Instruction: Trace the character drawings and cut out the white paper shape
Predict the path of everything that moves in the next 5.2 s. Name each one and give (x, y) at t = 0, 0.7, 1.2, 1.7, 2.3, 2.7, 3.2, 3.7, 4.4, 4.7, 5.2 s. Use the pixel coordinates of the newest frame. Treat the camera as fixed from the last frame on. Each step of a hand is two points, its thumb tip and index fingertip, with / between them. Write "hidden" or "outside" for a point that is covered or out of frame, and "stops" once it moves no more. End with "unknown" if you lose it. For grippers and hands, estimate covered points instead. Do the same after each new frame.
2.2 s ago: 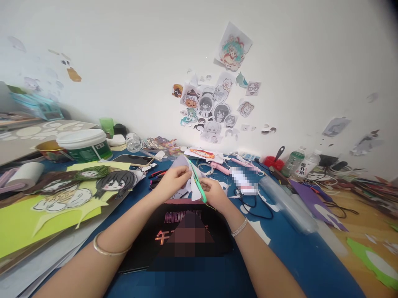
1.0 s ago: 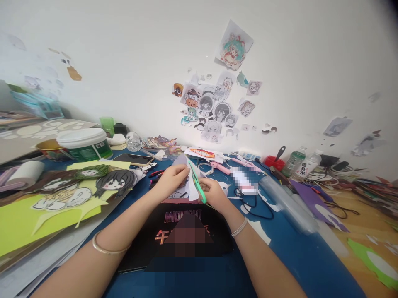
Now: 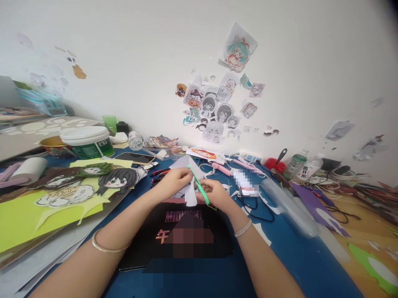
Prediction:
white paper with traced outline: (187, 177) (190, 176) (189, 177) (190, 178) (189, 179) (192, 176) (192, 180) (193, 181) (212, 178) (229, 190) (231, 195)
left hand: (193, 175)/(185, 182) (195, 173)/(186, 181) (197, 173)/(190, 183) (196, 173)/(187, 184) (195, 175)/(186, 183) (196, 173)/(190, 182) (191, 170)/(189, 175) (191, 170)/(191, 173) (191, 165)/(191, 171) stops

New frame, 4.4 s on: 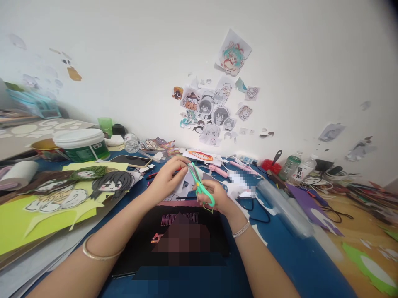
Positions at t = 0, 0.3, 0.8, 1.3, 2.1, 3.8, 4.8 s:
white paper with traced outline: (208, 180) (225, 192) (227, 197) (232, 204) stops
left hand: (187, 168)/(187, 174) (186, 167)/(187, 174) (188, 168)/(186, 176) (192, 172)/(189, 181) (195, 175)/(192, 186) (191, 177)/(191, 185) (192, 178)/(185, 189)

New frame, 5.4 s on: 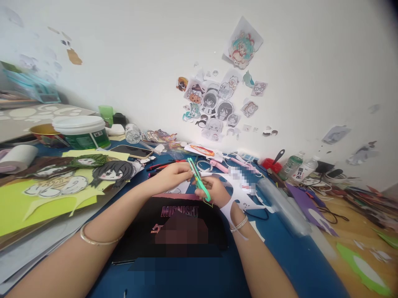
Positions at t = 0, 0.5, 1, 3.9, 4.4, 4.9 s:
green scissors: (200, 180) (198, 182) (198, 182) (197, 183) (198, 180) (190, 201)
white paper with traced outline: (235, 190) (233, 190) (232, 191) hidden (225, 188) (196, 171)
left hand: (195, 172)/(192, 183) (193, 174)/(186, 182) (193, 175)/(182, 181) unknown
right hand: (192, 194)/(192, 184) (191, 196)/(191, 185) (192, 196)/(191, 186) (190, 197)/(190, 186) (192, 192)/(193, 184) (204, 222)/(176, 215)

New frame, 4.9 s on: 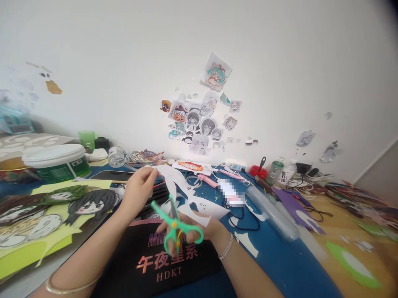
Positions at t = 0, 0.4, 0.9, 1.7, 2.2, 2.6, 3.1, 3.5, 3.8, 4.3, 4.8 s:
green scissors: (176, 226) (195, 197) (196, 193) (221, 181) (228, 183) (232, 185) (239, 178) (239, 178) (233, 179) (211, 187) (199, 194)
white paper with traced outline: (182, 192) (170, 197) (186, 207) (198, 199) (200, 200) (200, 200) (200, 200) (200, 200) (200, 200) hidden hidden
white paper sheet with cut-out holes: hidden hidden (168, 194) (168, 194) (168, 194) (168, 194) (168, 194) (166, 195) (167, 195) (186, 191) (180, 177)
left hand: (157, 171)/(160, 177) (161, 173)/(160, 177) (189, 197)/(186, 206) (192, 203)/(182, 214) (167, 188)/(163, 195) (161, 186)/(157, 192) (159, 188)/(157, 183) (157, 185)/(156, 181) (159, 186)/(156, 181) (166, 185)/(159, 178) (173, 180)/(165, 163)
right hand: (189, 246)/(162, 243) (187, 213)/(185, 196) (192, 197)/(191, 185) (214, 188)/(213, 181) unknown

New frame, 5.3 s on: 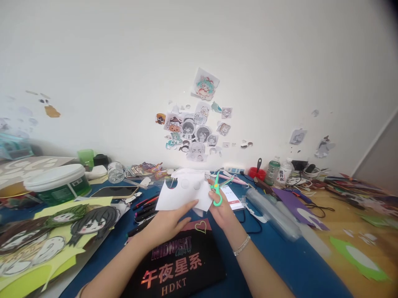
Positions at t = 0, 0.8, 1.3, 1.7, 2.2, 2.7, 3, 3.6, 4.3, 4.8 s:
green scissors: (216, 190) (218, 190) (216, 193) (217, 192) (216, 193) (213, 193) (212, 194) (213, 194) (209, 197) (207, 198)
white paper sheet with cut-out holes: (185, 192) (191, 220) (191, 227) (192, 225) (192, 225) (192, 224) (191, 223) stops
left hand: (188, 219)/(196, 203) (179, 197)/(185, 200) (187, 217)/(194, 206) (183, 216)/(192, 203) (185, 217)/(190, 200) (184, 207)/(179, 214) (180, 204)/(177, 211) (183, 205)/(179, 212) (177, 210)/(172, 218) (180, 210)/(175, 219)
right hand: (209, 192)/(207, 180) (213, 200)/(210, 191) (209, 203)/(207, 194) (210, 202)/(209, 192) (210, 201)/(208, 192) (211, 203)/(206, 193) (210, 203)/(205, 194) (210, 203)/(205, 194) (208, 205)/(202, 196) (207, 206)/(201, 197)

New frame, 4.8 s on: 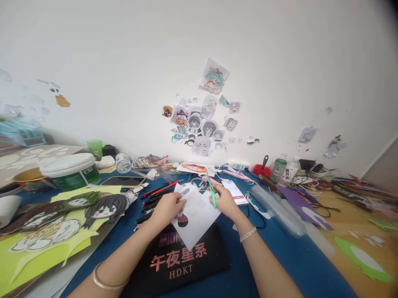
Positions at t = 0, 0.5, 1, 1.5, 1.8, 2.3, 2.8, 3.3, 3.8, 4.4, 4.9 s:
green scissors: (212, 191) (212, 191) (212, 192) (211, 192) (211, 192) (210, 191) (209, 191) (208, 192) (208, 193) (214, 188) (202, 196)
white paper sheet with cut-out holes: (195, 214) (197, 214) (197, 215) (197, 214) (197, 214) (197, 213) (197, 213) (196, 212) (197, 213) (198, 208) (194, 192)
left hand: (186, 201)/(181, 209) (185, 205)/(183, 210) (183, 208)/(183, 209) (183, 208)/(183, 209) (183, 208)/(183, 208) (188, 207)/(184, 210) (185, 205)/(183, 210) (184, 204)/(184, 208) (184, 205)/(184, 211) (185, 200)/(183, 206) (191, 196)/(183, 204)
right hand: (212, 198)/(207, 190) (213, 198)/(207, 188) (212, 199)/(207, 188) (212, 199)/(207, 187) (212, 198)/(207, 187) (212, 199)/(207, 188) (213, 200)/(206, 189) (213, 200)/(206, 190) (216, 200)/(206, 192) (220, 193)/(213, 182) (205, 200)/(199, 189)

